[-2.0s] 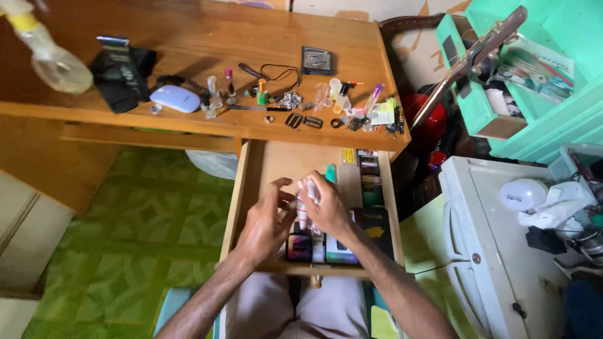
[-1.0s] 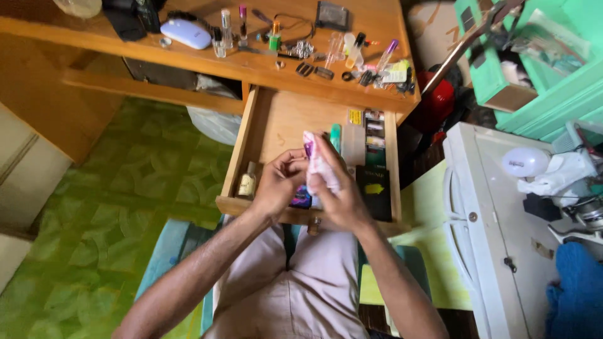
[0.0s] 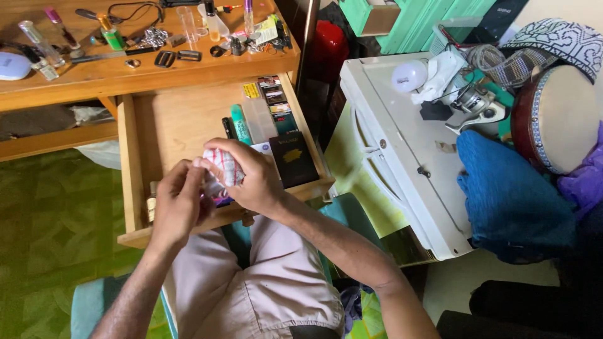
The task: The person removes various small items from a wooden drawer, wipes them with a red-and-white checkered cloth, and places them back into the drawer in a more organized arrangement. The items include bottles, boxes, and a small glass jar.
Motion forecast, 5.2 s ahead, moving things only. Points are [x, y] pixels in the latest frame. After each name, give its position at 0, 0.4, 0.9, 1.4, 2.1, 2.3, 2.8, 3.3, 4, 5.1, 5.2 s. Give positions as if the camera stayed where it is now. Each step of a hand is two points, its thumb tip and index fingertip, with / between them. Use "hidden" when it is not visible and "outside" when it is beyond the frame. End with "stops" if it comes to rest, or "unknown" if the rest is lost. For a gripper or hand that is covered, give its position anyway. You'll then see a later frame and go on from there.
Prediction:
red-and-white checkered cloth: [222, 169] [209, 178] [238, 178] [194, 161] [231, 172] [235, 184] [201, 179] [256, 132] [283, 125] [283, 119] [284, 119]
small clear vial with purple cap: [195, 164] [200, 169] [206, 177] [165, 156] [214, 189] [211, 174] [170, 164] [187, 151] [215, 112] [233, 90] [233, 90]
left hand: [201, 164]/[212, 184] [172, 168]/[175, 163] [230, 186]/[210, 165] [178, 159]/[179, 147] [225, 189]/[221, 184] [215, 182]/[211, 170] [181, 157]/[187, 145] [205, 156]/[196, 139] [218, 120]/[220, 109] [238, 95]/[234, 91] [240, 96]/[233, 89]
right hand: [204, 165]/[202, 146] [193, 194]/[183, 158] [222, 142]/[222, 164] [196, 168]/[212, 121] [230, 140]/[230, 162] [235, 144]/[224, 162] [211, 186]/[189, 153] [251, 124]/[248, 105] [279, 109]/[279, 103] [281, 105]/[280, 98] [280, 104]/[279, 98]

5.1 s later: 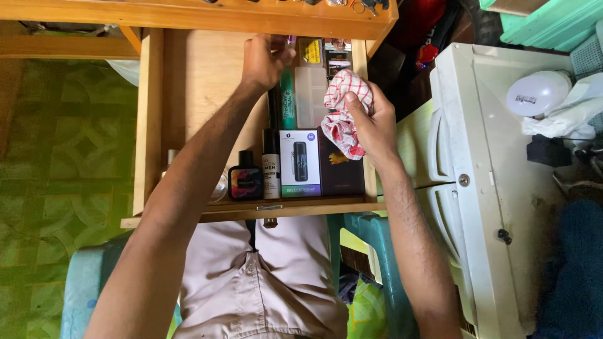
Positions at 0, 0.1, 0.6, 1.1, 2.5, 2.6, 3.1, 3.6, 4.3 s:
red-and-white checkered cloth: [345, 113] [345, 113] [342, 112] [340, 112] [337, 119] [337, 120] [332, 123] [336, 125] [337, 126]
small clear vial with purple cap: [289, 43] [288, 44] hidden hidden [254, 123] [253, 128] stops
left hand: [294, 53]/[290, 44] [296, 54]/[289, 42] [290, 52]/[286, 40] [289, 40]/[286, 36] [250, 142]/[249, 129] [251, 145]/[251, 130] [245, 146]/[251, 134] [246, 145]/[251, 133] [251, 154]/[255, 130]
right hand: [348, 94]/[349, 81] [348, 94]/[348, 81] [346, 93]/[348, 79] [343, 93]/[344, 83] [338, 101]/[339, 94] [337, 100]/[337, 96] [331, 105]/[331, 101] [336, 105]/[337, 100] [338, 107]/[338, 97]

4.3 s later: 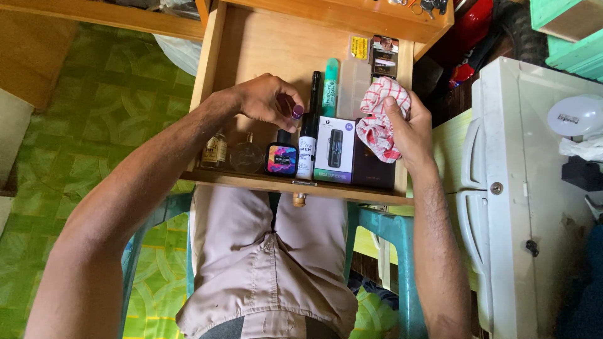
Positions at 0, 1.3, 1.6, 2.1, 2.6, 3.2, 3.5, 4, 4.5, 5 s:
red-and-white checkered cloth: [381, 118] [380, 119] [378, 119] [378, 119] [377, 120] [378, 118] [377, 119] [376, 116] [288, 56] [318, 69]
small clear vial with purple cap: [297, 114] [290, 94] [262, 114] [265, 127] [266, 129] [277, 91] [289, 92] [283, 71] [273, 63] [256, 43]
left hand: [292, 133]/[299, 112] [289, 92]/[304, 81] [265, 118]/[280, 109] [257, 130]/[273, 125] [263, 137]/[267, 123] [273, 85]/[279, 74] [288, 97]/[283, 80] [278, 60]/[278, 63] [286, 58]/[294, 65] [260, 56]/[262, 38]
right hand: [385, 99]/[386, 90] [386, 99]/[385, 92] [384, 99]/[383, 90] [383, 99]/[381, 92] [378, 100]/[377, 92] [383, 98]/[382, 92] [383, 99]/[381, 92] [380, 99]/[392, 86] [289, 58]/[293, 39] [324, 48]/[320, 34]

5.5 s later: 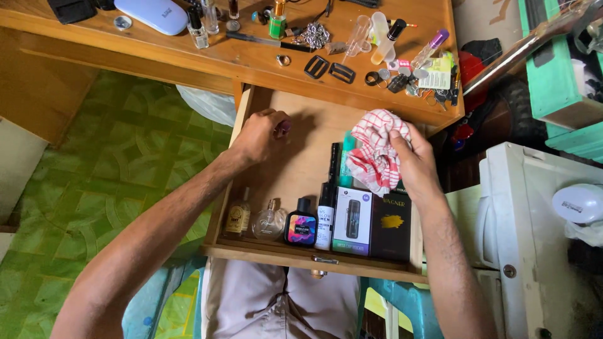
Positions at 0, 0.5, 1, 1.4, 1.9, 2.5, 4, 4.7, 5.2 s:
red-and-white checkered cloth: [376, 151] [385, 144] outside outside outside outside [402, 206] [399, 223] [399, 224]
dark printed wallet: outside outside outside outside outside outside [362, 257] [280, 181] [281, 189]
left hand: [286, 139]/[289, 126] [284, 143]/[292, 115] outside outside [358, 3]/outside outside [354, 260]/[343, 241] [269, 179]/[271, 168] [277, 194]/[275, 181]
right hand: [388, 132]/[385, 118] [397, 123]/[392, 107] outside outside outside outside [402, 214]/[423, 191] [408, 226]/[408, 189] [423, 225]/[419, 180]

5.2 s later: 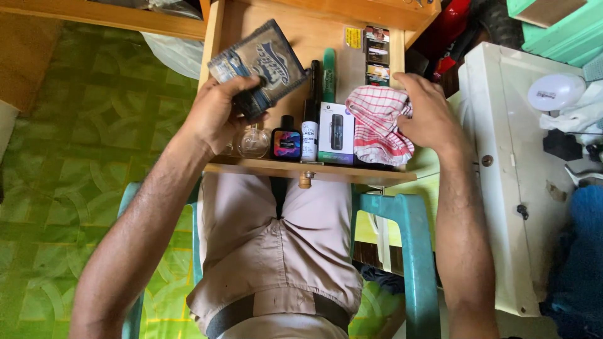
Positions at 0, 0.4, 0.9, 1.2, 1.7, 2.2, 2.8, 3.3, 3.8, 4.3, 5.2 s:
small clear vial with purple cap: [260, 49] [260, 49] [260, 49] [261, 34] [253, 54] [253, 53] [257, 63] [254, 66] [249, 70] [250, 70] [294, 58]
dark printed wallet: [257, 70] [297, 76] [304, 69] [295, 65] [280, 77] [281, 86] [282, 95] stops
left hand: [254, 83]/[252, 78] [296, 96]/[290, 78] [257, 71]/[245, 33] [264, 42]/[262, 46] [271, 80]/[253, 69] [270, 82]/[253, 67] [273, 92]/[255, 71] [269, 93]/[254, 79] [264, 92]/[253, 85] [263, 91]/[251, 84] [286, 67]/[296, 57]
right hand: [401, 119]/[395, 74] [304, 74]/[309, 47] [307, 62]/[306, 49] [298, 58]/[295, 46] [277, 69]/[280, 62] [287, 79]/[282, 62] [287, 86]/[282, 67] [282, 82]/[273, 64] [276, 75]/[265, 63] [276, 75]/[268, 63] [321, 54]/[311, 45]

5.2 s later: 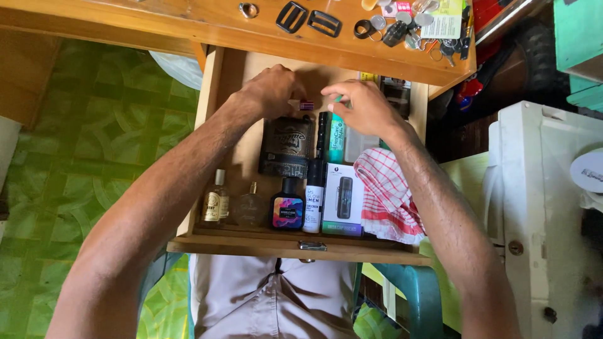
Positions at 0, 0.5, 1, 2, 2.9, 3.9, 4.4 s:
small clear vial with purple cap: [301, 105] [304, 108] [304, 113] [306, 113] [318, 99] [339, 80] [338, 81]
left hand: [292, 116]/[304, 103] [295, 117]/[306, 102] [296, 112]/[303, 110] [294, 113]/[298, 112] [306, 106]/[311, 95] [335, 81]/[321, 73] [336, 88]/[331, 84]
right hand: [332, 105]/[321, 94] [332, 105]/[322, 92] [338, 104]/[327, 92] [343, 102]/[334, 88] [348, 110]/[341, 96] [369, 104]/[363, 95] [343, 119]/[349, 98]

